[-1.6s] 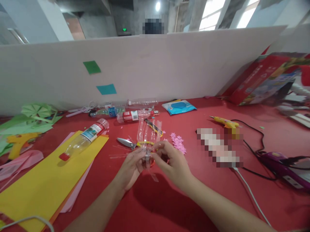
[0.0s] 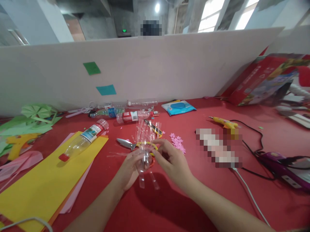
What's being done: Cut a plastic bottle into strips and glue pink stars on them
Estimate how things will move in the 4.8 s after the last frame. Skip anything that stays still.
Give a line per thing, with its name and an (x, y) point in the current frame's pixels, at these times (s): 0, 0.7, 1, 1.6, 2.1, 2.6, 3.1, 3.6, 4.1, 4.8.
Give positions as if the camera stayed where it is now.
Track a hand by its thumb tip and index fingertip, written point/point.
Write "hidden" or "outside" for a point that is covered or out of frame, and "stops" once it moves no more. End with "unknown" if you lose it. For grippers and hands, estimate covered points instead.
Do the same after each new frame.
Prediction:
right hand: (154, 151)/(150, 145) (151, 158)/(147, 160) (152, 158)/(146, 156) (154, 150)/(150, 145) (154, 150)/(152, 147) (154, 154)/(148, 155) (152, 158)/(145, 154) (154, 151)/(150, 145) (154, 153)/(150, 140) (154, 152)/(150, 140)

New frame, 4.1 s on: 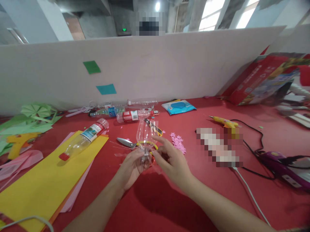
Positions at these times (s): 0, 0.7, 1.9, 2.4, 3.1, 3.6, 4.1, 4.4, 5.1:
right hand: (154, 152)/(150, 139) (154, 151)/(150, 139) (151, 156)/(148, 158) (152, 160)/(147, 159) (154, 151)/(149, 142) (153, 154)/(149, 142) (151, 158)/(147, 160) (150, 159)/(145, 158) (155, 152)/(149, 143)

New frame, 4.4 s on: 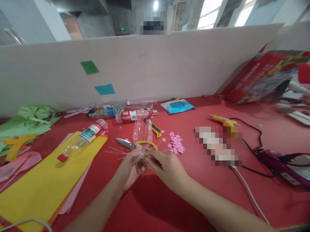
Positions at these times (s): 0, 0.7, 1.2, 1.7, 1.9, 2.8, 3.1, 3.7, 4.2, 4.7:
clear plastic bottle top cut into strips: (142, 143) (144, 144) (144, 144) (145, 144) (144, 144) (135, 142) (133, 143) (125, 139) (126, 137) (128, 138)
left hand: (144, 151)/(146, 152) (142, 151)/(146, 152) (142, 150)/(147, 152) (143, 150)/(146, 155) (144, 151)/(146, 152) (139, 148)/(137, 140) (138, 150)/(136, 138) (126, 145)/(126, 138) (131, 146)/(130, 142) (133, 147)/(130, 144)
right hand: (149, 159)/(144, 158) (154, 151)/(148, 143) (153, 152)/(148, 147) (151, 156)/(145, 157) (151, 158)/(144, 160) (169, 149)/(160, 142) (167, 136)/(162, 132) (151, 133)/(148, 131) (137, 138)/(133, 140) (136, 143)/(133, 144)

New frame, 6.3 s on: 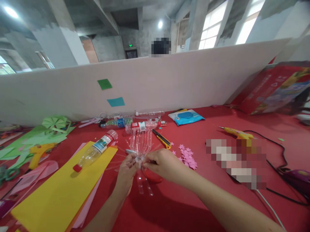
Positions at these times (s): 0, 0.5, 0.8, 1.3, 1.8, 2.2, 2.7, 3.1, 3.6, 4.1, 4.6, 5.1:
right hand: (146, 165)/(144, 170) (146, 162)/(144, 164) (155, 151)/(152, 153) (149, 153)/(145, 149) (147, 159)/(145, 161) (146, 162)/(143, 169) (145, 163)/(142, 167) (144, 166)/(145, 167) (152, 153)/(150, 156) (148, 155)/(144, 152) (146, 161)/(147, 166) (146, 168)/(147, 177)

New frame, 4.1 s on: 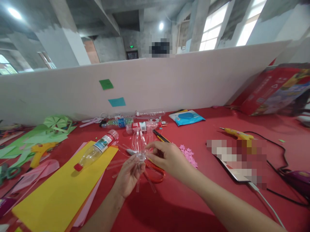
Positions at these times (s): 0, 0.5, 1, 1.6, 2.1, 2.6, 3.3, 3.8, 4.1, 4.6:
left hand: (140, 159)/(139, 157) (145, 161)/(145, 156) (144, 161)/(144, 156) (142, 160)/(141, 156) (142, 160)/(142, 156) (142, 160)/(144, 159) (143, 162)/(144, 163) (143, 160)/(142, 159) (143, 161)/(142, 156) (143, 159)/(143, 159)
right hand: (149, 155)/(145, 152) (147, 160)/(148, 166) (147, 168)/(148, 176) (149, 164)/(148, 168) (153, 152)/(152, 155) (150, 157)/(149, 159) (149, 165)/(145, 173) (147, 165)/(146, 171) (146, 165)/(145, 171) (154, 154)/(150, 158)

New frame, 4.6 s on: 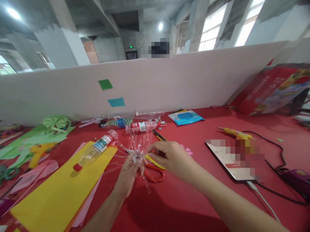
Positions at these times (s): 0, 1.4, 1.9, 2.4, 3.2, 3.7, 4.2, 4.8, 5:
left hand: (142, 159)/(142, 158) (142, 161)/(141, 158) (142, 159)/(143, 157) (144, 160)/(144, 162) (142, 164)/(143, 162) (142, 161)/(143, 160) (143, 161)/(143, 166) (144, 162)/(142, 166) (141, 160)/(140, 165)
right hand: (153, 154)/(149, 158) (147, 165)/(145, 171) (152, 153)/(149, 156) (149, 160)/(147, 164) (145, 173)/(142, 179) (149, 161)/(146, 164) (148, 156)/(145, 156) (146, 164)/(143, 169) (144, 166)/(140, 175)

